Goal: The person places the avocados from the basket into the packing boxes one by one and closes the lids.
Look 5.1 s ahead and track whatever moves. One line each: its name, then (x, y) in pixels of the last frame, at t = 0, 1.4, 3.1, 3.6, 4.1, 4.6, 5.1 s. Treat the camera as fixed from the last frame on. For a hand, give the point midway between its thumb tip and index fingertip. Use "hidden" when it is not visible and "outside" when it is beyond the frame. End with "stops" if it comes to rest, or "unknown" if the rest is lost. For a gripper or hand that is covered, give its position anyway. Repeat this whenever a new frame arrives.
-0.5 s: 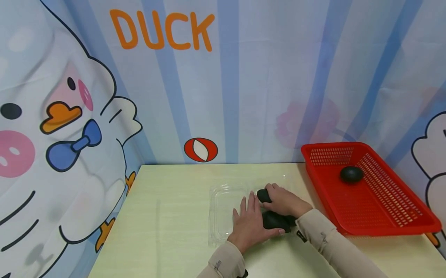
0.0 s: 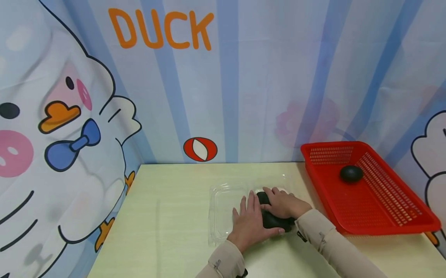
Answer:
dark green avocado: (351, 174) (351, 174) hidden hidden (346, 182) (348, 179) (347, 177)
right hand: (259, 194) (299, 171) (331, 172) unknown

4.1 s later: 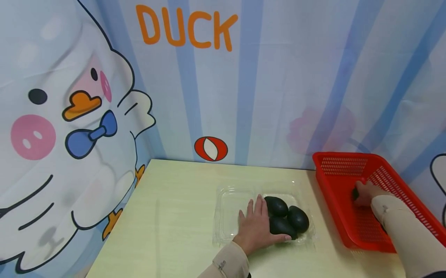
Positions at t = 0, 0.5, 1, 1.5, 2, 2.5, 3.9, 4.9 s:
dark green avocado: (358, 194) (360, 191) (360, 188) (359, 185) (350, 176) (330, 174) (289, 186) (283, 195)
right hand: (344, 189) (345, 190) (345, 187) (343, 182) (333, 178) (316, 177) (279, 185) (275, 189)

